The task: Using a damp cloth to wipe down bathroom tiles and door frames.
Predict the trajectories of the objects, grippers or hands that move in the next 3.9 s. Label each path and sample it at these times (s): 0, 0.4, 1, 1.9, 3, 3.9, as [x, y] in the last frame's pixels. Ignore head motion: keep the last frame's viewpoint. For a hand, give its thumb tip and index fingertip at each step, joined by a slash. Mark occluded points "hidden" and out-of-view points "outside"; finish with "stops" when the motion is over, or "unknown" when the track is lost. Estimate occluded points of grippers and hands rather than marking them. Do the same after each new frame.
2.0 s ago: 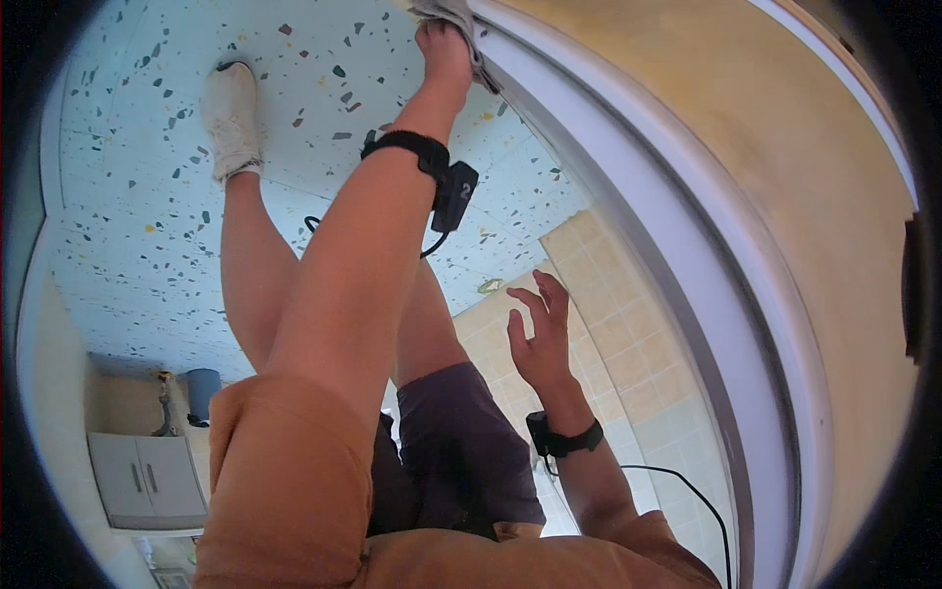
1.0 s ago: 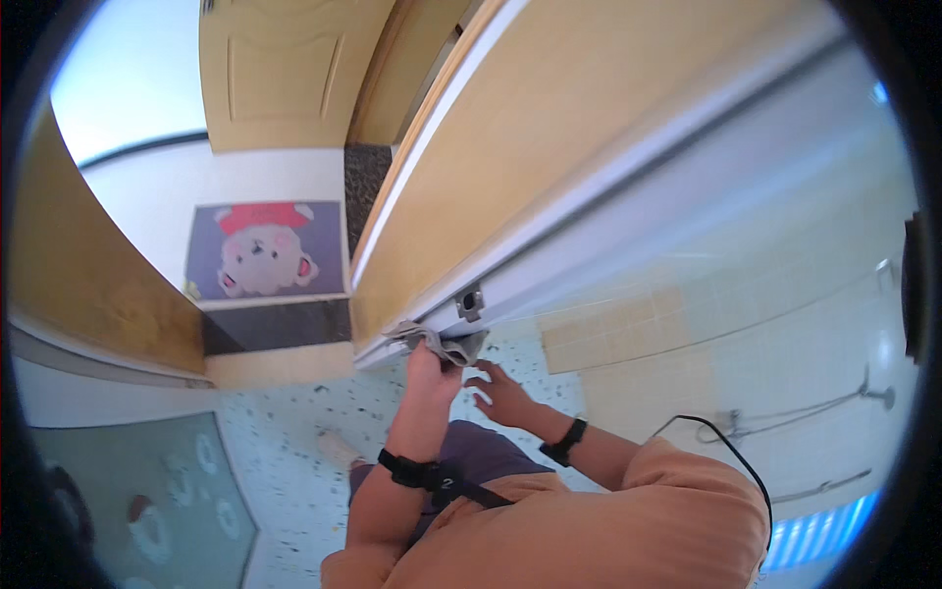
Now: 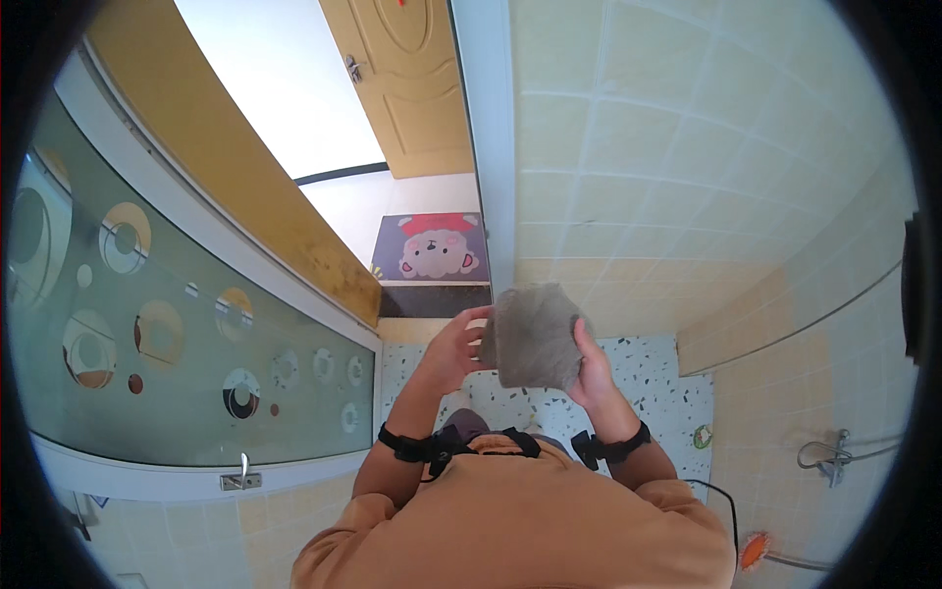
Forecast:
gray cleaning cloth: [533, 337] [608, 153] outside hidden hidden [510, 184]
left hand: [471, 316]/[493, 312] [452, 273]/[472, 269] [455, 240]/[469, 236] [536, 247]/[533, 199] [537, 188]/[533, 155] [420, 323]/[408, 294]
right hand: [581, 320]/[546, 315] [533, 193]/[551, 156] outside unknown

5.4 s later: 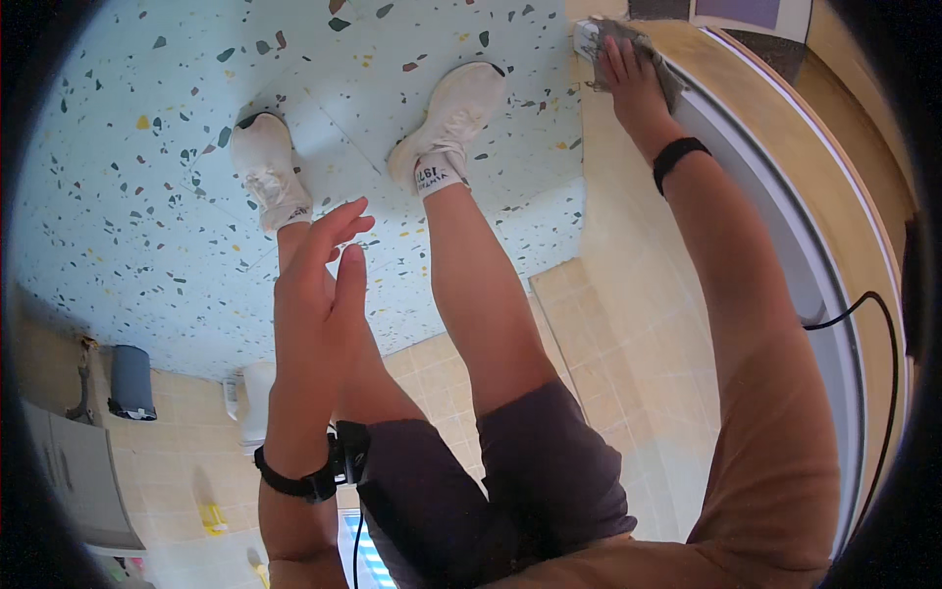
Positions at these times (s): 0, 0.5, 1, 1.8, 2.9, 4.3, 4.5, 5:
gray cleaning cloth: [626, 56] [616, 52] [639, 92] [682, 249] hidden hidden hidden hidden
left hand: [350, 246]/[361, 205] [313, 255]/[323, 211] [386, 225]/[396, 187] [363, 386]/[380, 320] unknown
right hand: [618, 86]/[605, 51] [612, 86]/[598, 54] [627, 120]/[621, 89] [651, 255]/[645, 244] unknown

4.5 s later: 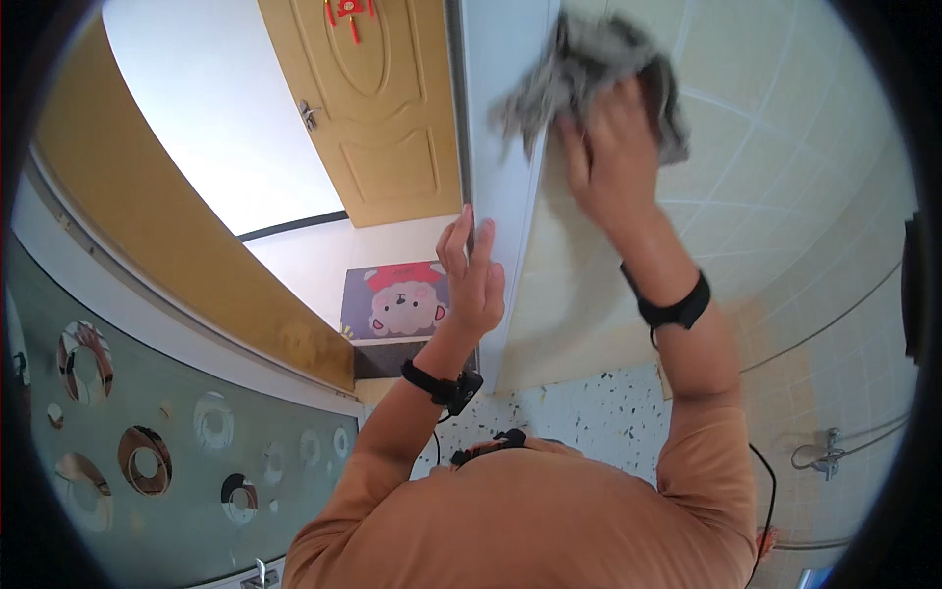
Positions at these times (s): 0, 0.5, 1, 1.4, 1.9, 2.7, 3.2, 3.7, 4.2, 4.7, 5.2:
gray cleaning cloth: [596, 81] [556, 215] [548, 192] [540, 170] outside hidden [566, 97] [491, 272] [496, 282] [497, 309] [496, 342]
left hand: [490, 264]/[486, 223] [474, 248]/[461, 209] [478, 254]/[466, 210] [495, 273]/[466, 236] [499, 264]/[474, 224] [506, 271]/[482, 231] [502, 262]/[481, 223] [435, 311]/[418, 275] [432, 427]/[414, 406] [471, 459]/[458, 446] [503, 481]/[494, 475]
right hand: [561, 124]/[575, 93] [534, 250]/[539, 228] unknown

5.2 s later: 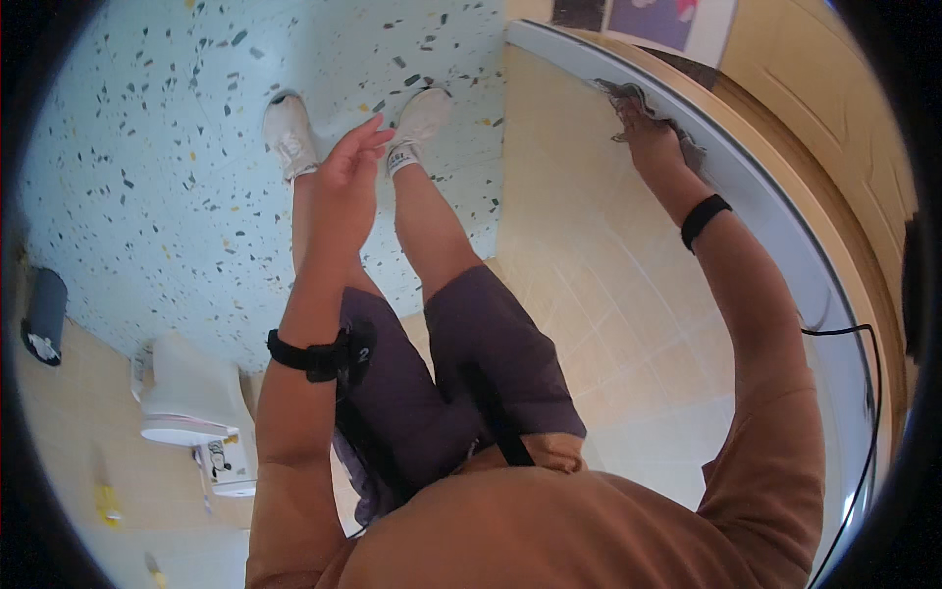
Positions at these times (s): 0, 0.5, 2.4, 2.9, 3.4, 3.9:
gray cleaning cloth: [648, 118] [565, 53] [815, 545] hidden hidden outside
left hand: [371, 150]/[380, 115] [341, 145]/[347, 126] unknown
right hand: [637, 131]/[629, 103] [550, 72]/[545, 50] [817, 539]/[823, 549] unknown

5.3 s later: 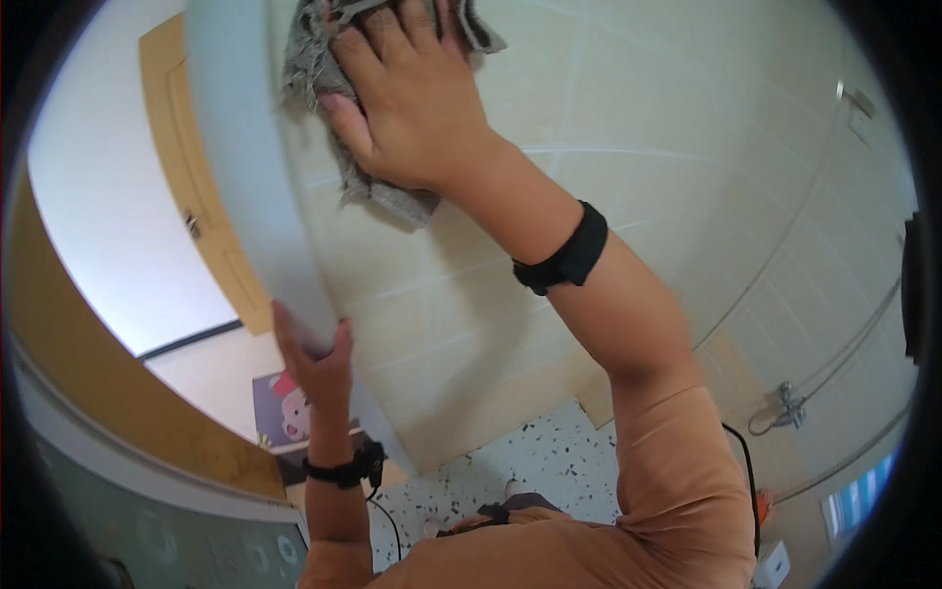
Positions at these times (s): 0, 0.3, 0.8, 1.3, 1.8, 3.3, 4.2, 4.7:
gray cleaning cloth: [375, 88] [577, 66] [706, 88] [725, 99] [699, 72] [583, 73] [709, 151] [648, 135]
left hand: [335, 327]/[274, 305] [313, 340]/[254, 320] [413, 338]/[403, 323] [465, 323]/[455, 301] [511, 297]/[511, 266] [458, 333]/[457, 299] [463, 317]/[445, 292] [487, 345]/[487, 314]
right hand: [333, 106]/[337, 23] [553, 28]/outside [701, 58]/[707, 44] [726, 80]/[721, 77] [699, 48]/[692, 47] [562, 108]/[563, 46] [703, 139]/[703, 139] [628, 141]/[639, 108]

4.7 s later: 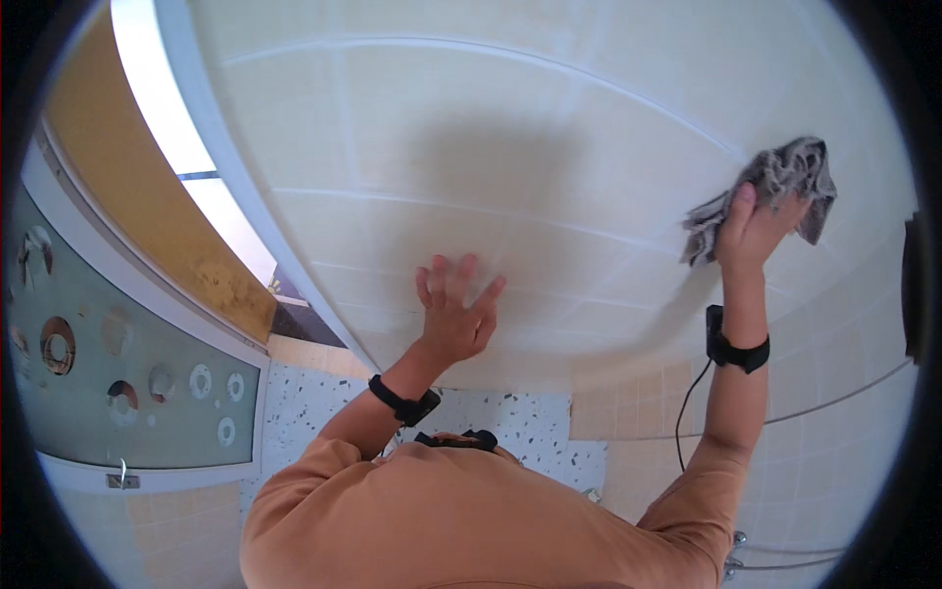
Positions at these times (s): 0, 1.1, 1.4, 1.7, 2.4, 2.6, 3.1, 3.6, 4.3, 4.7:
gray cleaning cloth: [768, 191] [436, 154] [621, 205] [733, 252] [790, 310] [774, 310] [721, 292] [544, 245] [435, 273] [612, 304]
left hand: [482, 306]/[494, 277] [384, 339]/[394, 319] [436, 338]/[455, 317] [434, 311]/[436, 286] [427, 308]/[415, 282] [429, 307]/[417, 284] [464, 319]/[475, 298] [401, 366]/[425, 348] [365, 365]/[381, 342] [438, 363]/[459, 341]
right hand: [743, 184]/[773, 156] [395, 218]/[372, 150] [557, 244]/[576, 176] [687, 271]/[721, 226] [777, 302]/[790, 295] [772, 297]/[772, 294] [711, 279]/[748, 280] [464, 261]/[537, 192] [402, 319]/[397, 287] [561, 324]/[584, 299]

